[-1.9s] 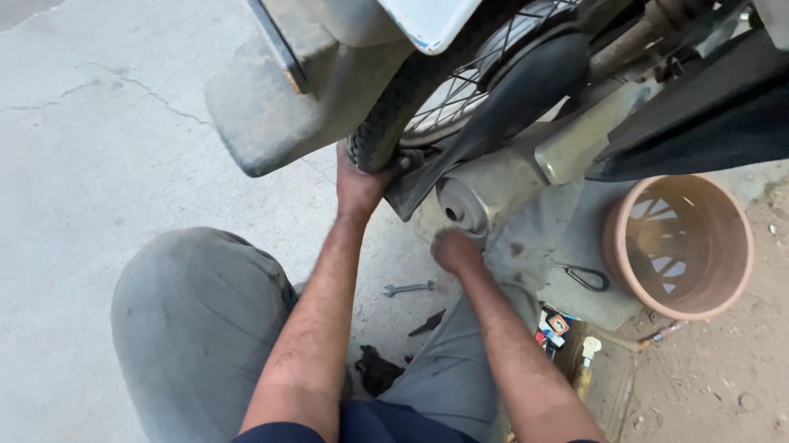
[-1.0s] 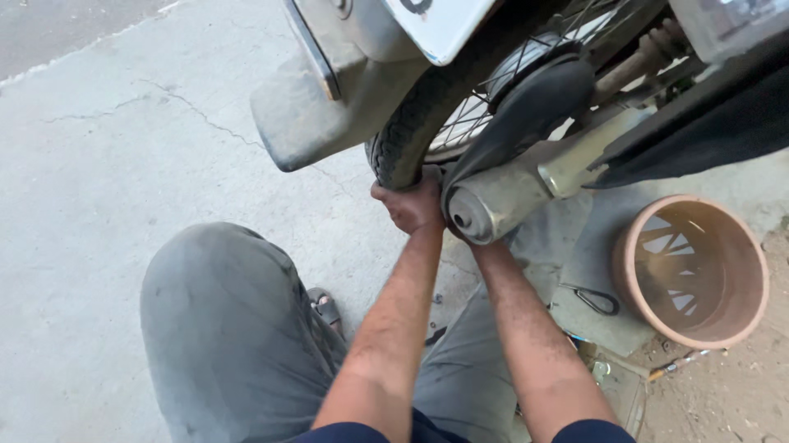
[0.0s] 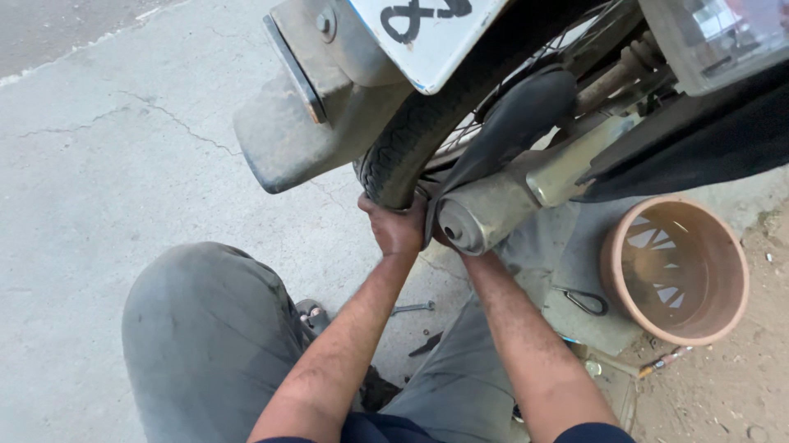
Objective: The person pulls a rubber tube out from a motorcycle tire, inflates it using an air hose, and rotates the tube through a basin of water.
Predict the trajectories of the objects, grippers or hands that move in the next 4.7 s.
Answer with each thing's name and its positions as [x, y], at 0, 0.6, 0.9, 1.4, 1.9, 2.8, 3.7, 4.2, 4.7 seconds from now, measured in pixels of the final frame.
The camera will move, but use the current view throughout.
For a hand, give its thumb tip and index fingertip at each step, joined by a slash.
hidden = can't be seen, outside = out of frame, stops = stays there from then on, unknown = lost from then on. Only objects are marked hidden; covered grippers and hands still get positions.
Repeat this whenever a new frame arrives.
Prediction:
black rubber inner tube: [487, 150] [490, 148] [484, 152] [379, 256] [307, 278] [329, 273] [256, 366] [296, 345] [329, 328]
left hand: [418, 194]/[367, 192] [428, 198]/[373, 199] [422, 195]/[371, 198] [352, 266]/[346, 228] [320, 253]/[327, 245] [341, 254]/[356, 275] [293, 240]/[280, 231] unknown
right hand: [434, 199]/[435, 174] [434, 207]/[433, 185] [442, 241]/[445, 223] [358, 291]/[363, 301] [375, 276]/[377, 255] [319, 367]/[330, 368] outside outside [365, 345]/[369, 339]

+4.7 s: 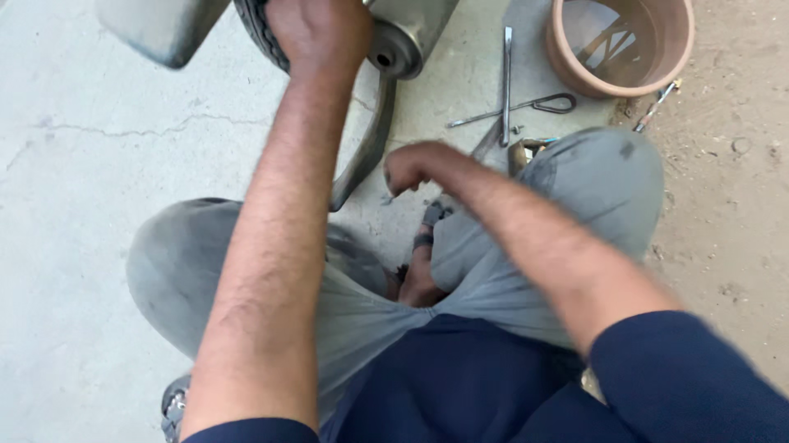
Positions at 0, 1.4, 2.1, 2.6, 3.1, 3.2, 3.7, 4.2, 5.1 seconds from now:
black rubber inner tube: [357, 170] [320, 121] [313, 141] [335, 114] [310, 109] [307, 115] [304, 127] [303, 146] [338, 129]
small steel wrench: [388, 198] [381, 193] [572, 161] hidden hidden hidden hidden hidden hidden
small metal valve key: [517, 128] [517, 128] [517, 128] [517, 128] [517, 128] [510, 124] hidden hidden [480, 105]
left hand: outside/[339, 1] [289, 84]/[278, 85] [293, 93]/[279, 94] [324, 82]/[303, 92] [354, 118]/[336, 129] [353, 130]/[336, 139] [344, 130]/[331, 107] [343, 132]/[336, 137] [407, 139]/[400, 130]
right hand: [397, 195]/[399, 193] [391, 172]/[388, 170] [567, 147]/[572, 152] [517, 115]/[519, 116] [528, 104]/[529, 98] [515, 110]/[514, 93] [538, 101]/[535, 109] [506, 127]/[518, 137] [476, 76]/[476, 76]

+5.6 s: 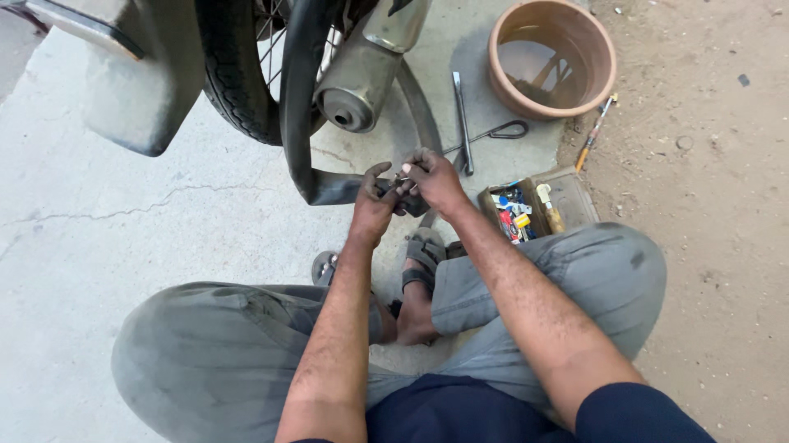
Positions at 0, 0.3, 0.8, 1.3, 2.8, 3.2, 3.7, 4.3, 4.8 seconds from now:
left hand: [402, 190]/[391, 166] [400, 192]/[395, 166] [405, 189]/[402, 167] [407, 187]/[408, 170] [406, 185]/[409, 182] stops
right hand: [402, 165]/[402, 164] [401, 170]/[399, 168] [407, 173]/[404, 172] [417, 164]/[415, 156] [411, 165]/[425, 177] [410, 164]/[421, 171] [410, 166]/[426, 179] [410, 170]/[422, 175] [407, 179]/[418, 180]

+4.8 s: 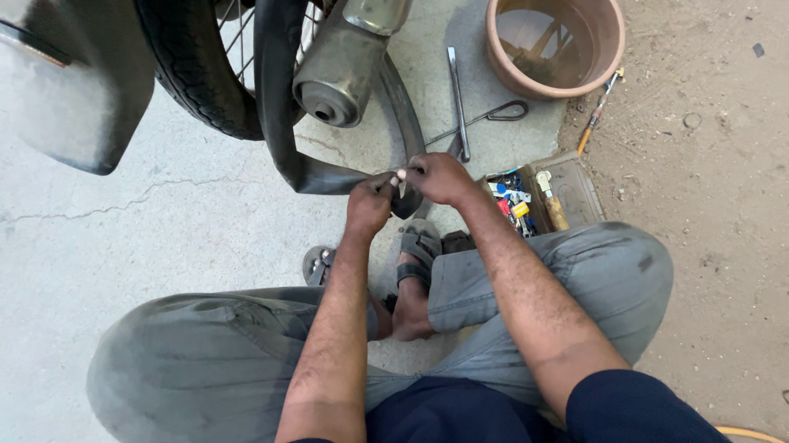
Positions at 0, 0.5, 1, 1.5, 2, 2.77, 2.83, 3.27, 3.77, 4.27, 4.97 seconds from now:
black rubber inner tube: [318, 177] [324, 179] [299, 190] [307, 180] [292, 184] [297, 173] [294, 174] [303, 178] [310, 184] [304, 179] [300, 184]
orange air hose with metal nozzle: [584, 139] [584, 139] [584, 139] [584, 139] [584, 139] [585, 146] [594, 152] outside outside [512, 147] [489, 174]
small metal valve key: [404, 176] [406, 177] [433, 197] [456, 215] stops
left hand: [393, 181]/[396, 177] [398, 184]/[397, 184] [355, 202]/[354, 194] [368, 191]/[367, 181] [346, 196]/[347, 189] [348, 193]/[346, 185] [347, 192]/[345, 184] [357, 192]/[359, 182] [369, 198]/[371, 188] [354, 176]/[364, 196] [365, 188]/[357, 207]
right hand: [399, 175]/[411, 175] [400, 173]/[412, 175] [427, 176]/[437, 172] [428, 168]/[445, 165] [587, 252]/[590, 253] [531, 242]/[526, 250] [546, 242]/[540, 249] [733, 223]/[724, 231] outside [573, 149]/[578, 139] [543, 176]/[548, 155]

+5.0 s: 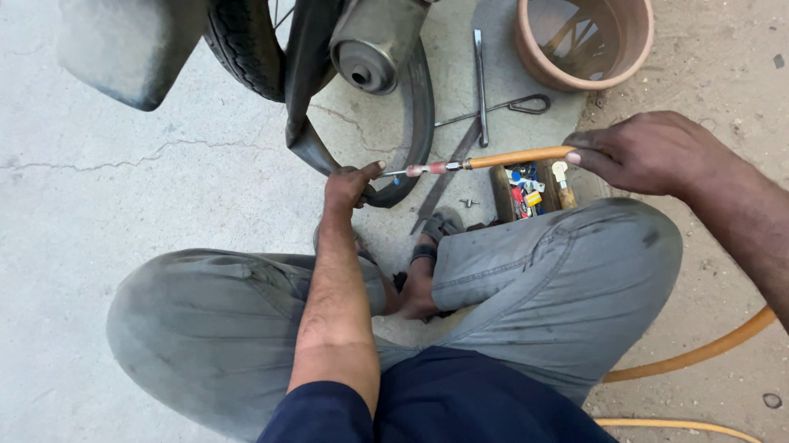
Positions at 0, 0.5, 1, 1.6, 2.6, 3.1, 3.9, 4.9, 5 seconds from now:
black rubber inner tube: [316, 155] [319, 155] [309, 189] [278, 91] [323, 130] [323, 135] stops
orange air hose with metal nozzle: [512, 158] [513, 140] [473, 136] [485, 82] [503, 58] [491, 101] [497, 107] stops
left hand: [381, 164]/[371, 183] [380, 165]/[372, 185] [373, 175]/[356, 187] [340, 114]/[320, 97] [365, 143]/[341, 114] [374, 123]/[347, 130] [372, 120]/[355, 135] stops
right hand: [571, 161]/[576, 141] [570, 140]/[587, 128] [490, 135]/[502, 132] [501, 83]/[510, 84] [510, 65]/[543, 61] [505, 108]/[530, 100] [507, 115]/[532, 106] [510, 112]/[529, 98] [509, 111]/[530, 96]

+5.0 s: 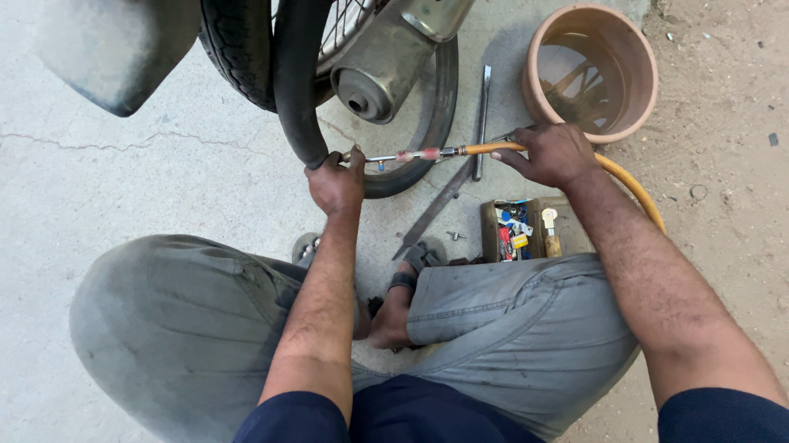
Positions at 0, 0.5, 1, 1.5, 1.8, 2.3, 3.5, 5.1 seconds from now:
black rubber inner tube: [313, 153] [312, 154] [311, 155] [312, 155] [311, 157] [314, 175] [302, 181] [323, 121]
orange air hose with metal nozzle: [487, 148] [484, 149] [482, 147] [482, 147] [484, 153] [670, 251] [686, 228] [686, 228]
terracotta-colored water basin: [590, 73] [590, 73] [590, 73] [590, 73] [590, 73] [590, 73] [587, 115] [579, 84]
left hand: [361, 150]/[342, 157] [358, 151]/[340, 157] [357, 152]/[339, 157] [358, 153]/[339, 158] [359, 156]/[340, 159] [356, 201]/[332, 157] [300, 141]/[256, 114] [312, 57]/[271, 15]
right hand: [496, 159]/[518, 146] [493, 159]/[516, 145] [493, 158]/[517, 146] [493, 157]/[516, 146] [498, 160]/[519, 146] [663, 258]/[682, 270] [554, 157]/[562, 150] [570, 105]/[560, 105]

